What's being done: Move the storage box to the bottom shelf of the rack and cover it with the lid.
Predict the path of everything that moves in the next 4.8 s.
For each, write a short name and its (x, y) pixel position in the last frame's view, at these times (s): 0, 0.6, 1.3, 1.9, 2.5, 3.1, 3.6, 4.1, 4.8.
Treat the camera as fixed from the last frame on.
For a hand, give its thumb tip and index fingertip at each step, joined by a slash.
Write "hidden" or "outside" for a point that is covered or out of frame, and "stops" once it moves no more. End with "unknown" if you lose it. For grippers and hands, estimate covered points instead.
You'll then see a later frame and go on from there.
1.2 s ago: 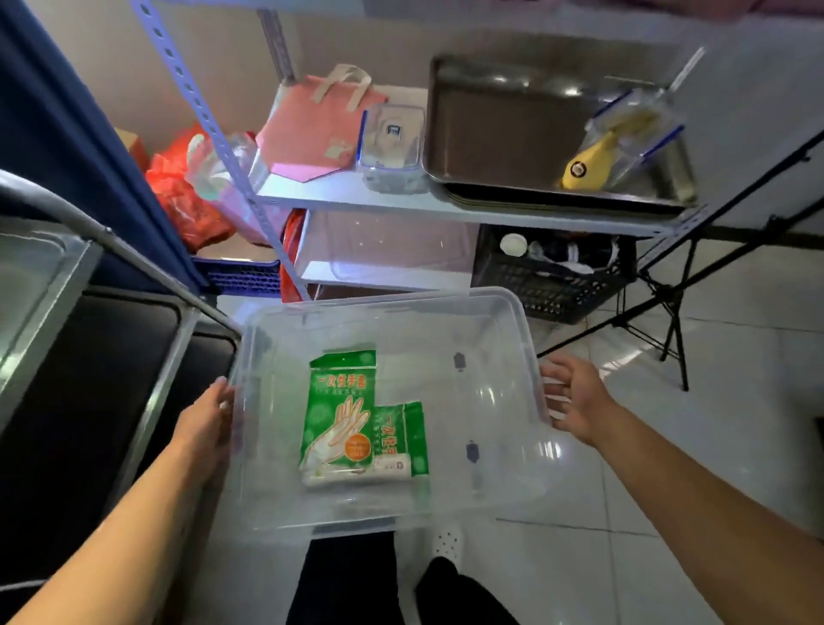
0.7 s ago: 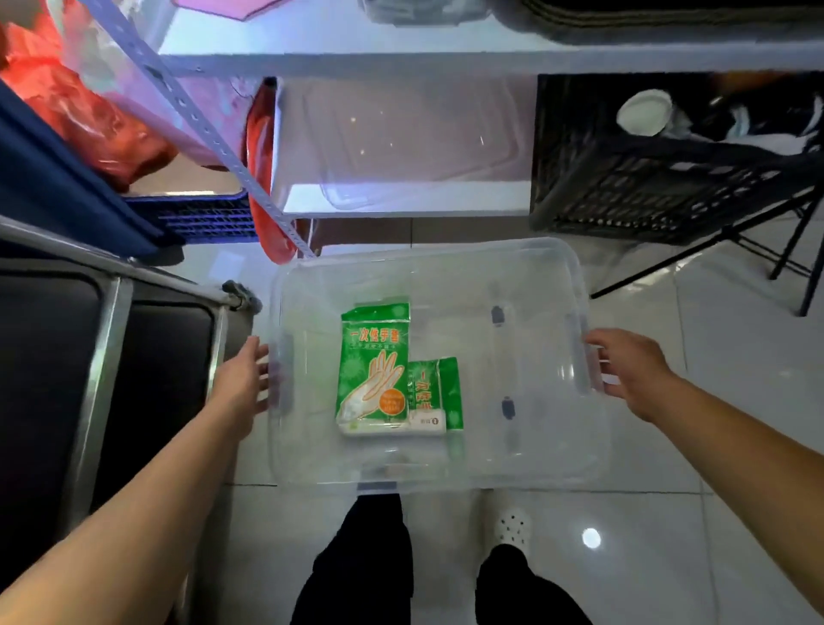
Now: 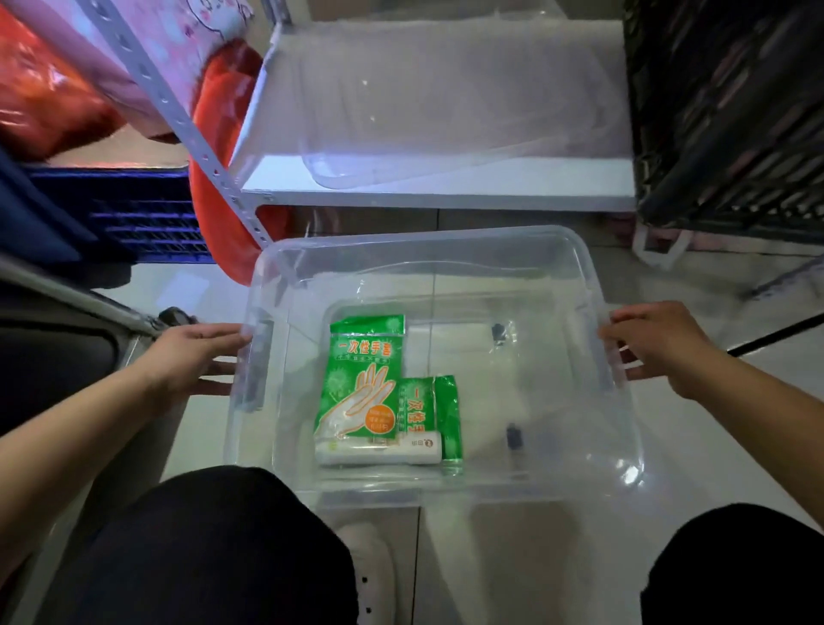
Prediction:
large clear plastic storage box: (431, 371) (433, 381) (418, 370) (418, 370) (418, 370) (418, 370) (418, 370) (429, 389) (421, 384)
clear plastic box lid: (457, 100) (455, 97) (450, 90) (424, 94) (419, 331) (418, 346) (424, 354) (430, 362) (420, 358)
left hand: (249, 339)/(257, 336) (335, 209)/(325, 180) (252, 53)/(249, 5) outside (252, 238)/(231, 220) (259, 332)/(255, 290) (261, 363)/(257, 326) (255, 383)/(265, 355) (263, 382)/(265, 358)
right hand: (596, 337)/(599, 329) (592, 336)/(606, 350) (611, 250)/(643, 201) (720, 93)/(722, 68) (586, 257)/(604, 277) (572, 304)/(590, 302) (596, 352)/(621, 310) (589, 384)/(596, 349) (594, 365)/(597, 354)

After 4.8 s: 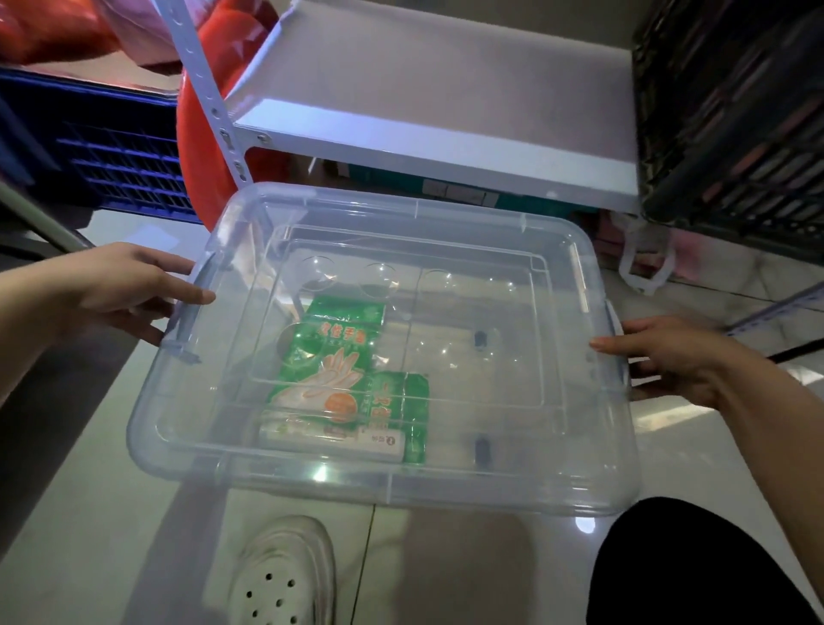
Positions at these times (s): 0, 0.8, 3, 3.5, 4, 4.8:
large clear plastic storage box: (397, 358) (389, 359) (491, 10) (489, 4) outside outside
clear plastic box lid: (399, 332) (386, 337) outside outside outside outside
left hand: (218, 311)/(226, 287) (212, 309)/(216, 280) outside (383, 58)/outside outside outside
right hand: (587, 351)/(588, 344) (581, 348)/(593, 317) outside (537, 75)/outside (496, 18)/outside outside

